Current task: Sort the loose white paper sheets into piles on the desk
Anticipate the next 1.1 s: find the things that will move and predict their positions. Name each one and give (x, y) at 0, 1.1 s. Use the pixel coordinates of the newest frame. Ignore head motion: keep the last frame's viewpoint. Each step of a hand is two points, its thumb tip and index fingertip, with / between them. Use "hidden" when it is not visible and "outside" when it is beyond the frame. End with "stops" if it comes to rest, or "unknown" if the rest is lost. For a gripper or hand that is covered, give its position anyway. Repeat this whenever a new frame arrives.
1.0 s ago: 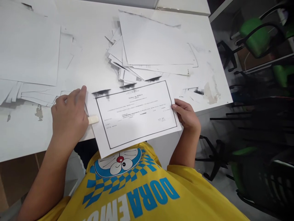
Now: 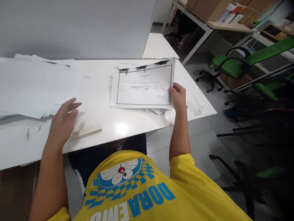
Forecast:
white sheets with round seal and QR code: (39, 86) (37, 79)
left hand: (77, 108)/(75, 98) (58, 92)/(42, 83)
right hand: (169, 89)/(165, 86) (162, 95)/(158, 91)

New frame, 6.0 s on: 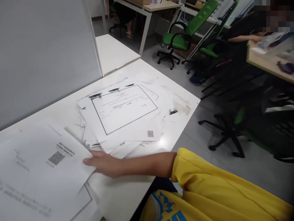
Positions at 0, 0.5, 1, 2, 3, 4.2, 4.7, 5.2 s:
white sheets with round seal and QR code: (37, 172) outside outside (29, 170) (3, 195) (0, 191) (10, 182) (144, 158)
right hand: (75, 164)/(75, 163) (62, 184)/(60, 173) (80, 148)/(75, 138) (102, 154)/(100, 138) (93, 158)/(91, 149) (90, 157)/(89, 146) (105, 153)/(99, 145) (173, 158)/(171, 152)

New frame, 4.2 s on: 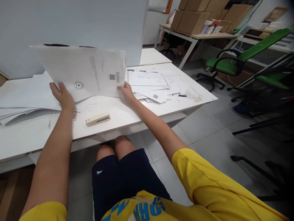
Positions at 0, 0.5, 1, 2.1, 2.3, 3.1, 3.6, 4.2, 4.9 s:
white sheets with round seal and QR code: (87, 72) (92, 68) (143, 107) (136, 117) (134, 117) (152, 79) (150, 77) (154, 76) (154, 76)
cream stapler: (98, 119) (98, 119) (103, 118) (104, 120) (103, 119) (103, 120) (101, 119) (98, 119) (98, 119)
left hand: (58, 79)/(59, 86) (64, 84)/(63, 86) (95, 112)/(97, 109) (104, 110)/(103, 99) (103, 108)/(101, 100) (104, 108)/(103, 106) (111, 108)/(107, 109) (59, 112)/(64, 104) (63, 102)/(62, 101)
right hand: (115, 83)/(117, 81) (123, 84)/(122, 80) (164, 113)/(164, 110) (157, 120)/(158, 118) (156, 120)/(156, 117) (160, 89)/(161, 87) (156, 83)/(160, 74) (142, 86)/(144, 85) (101, 92)/(97, 92)

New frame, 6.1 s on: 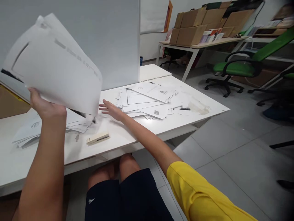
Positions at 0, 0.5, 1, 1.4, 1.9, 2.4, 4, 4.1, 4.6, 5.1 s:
white sheets with one gray printed strip: (57, 68) (74, 101) (68, 103) (84, 105) (70, 99) (90, 97) (85, 108) (84, 104) (86, 98) (101, 107)
left hand: (34, 86)/(45, 80) (69, 104)/(74, 100) unknown
right hand: (102, 98)/(100, 101) (102, 102)/(108, 98) (103, 99)/(105, 99) (110, 100)/(109, 97) (110, 97)/(109, 98) (118, 94)/(118, 94) (112, 94)/(115, 96) (113, 93)/(116, 95) (116, 93)/(116, 94) (134, 106)/(136, 102)

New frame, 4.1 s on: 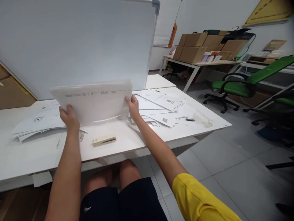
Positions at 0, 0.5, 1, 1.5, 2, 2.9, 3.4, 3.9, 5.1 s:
white sheets with one gray printed strip: (96, 103) (98, 98) (111, 108) (151, 143) (153, 147) (151, 148) (145, 150) (147, 150) (162, 102)
left hand: (69, 105)/(68, 107) (77, 103)/(74, 106) (91, 109)/(89, 110) (102, 115)/(108, 113) (102, 115)/(109, 114) (103, 115)/(110, 114) (118, 119)/(123, 115) (125, 126)/(127, 117) (96, 109)/(109, 108)
right hand: (125, 96)/(126, 98) (128, 96)/(127, 97) (144, 110)/(146, 107) (179, 152)/(179, 147) (180, 155)/(181, 149) (177, 157)/(177, 151) (171, 149)/(169, 145) (173, 144)/(172, 141) (168, 104)/(174, 99)

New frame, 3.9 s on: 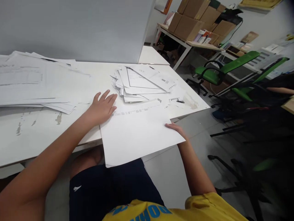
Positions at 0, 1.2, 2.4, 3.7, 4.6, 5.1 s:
white sheets with one gray printed strip: (138, 132) (157, 82) stops
invoice sheets with star stamp: (23, 77) (23, 77) (64, 81) (74, 72) (141, 139) (143, 140)
cream stapler: (91, 124) (91, 124) (91, 124) (91, 124) (99, 120) (100, 121)
left hand: (115, 107)/(117, 97) (75, 80)/(94, 83) (67, 85)/(67, 81) (36, 74)/(32, 80) (112, 103)/(109, 104) (115, 103)/(113, 106)
right hand: (165, 126)/(162, 123) (163, 85)/(170, 80) (99, 84)/(95, 77) (116, 62)/(117, 59) (166, 139)/(163, 135) (165, 138)/(164, 135)

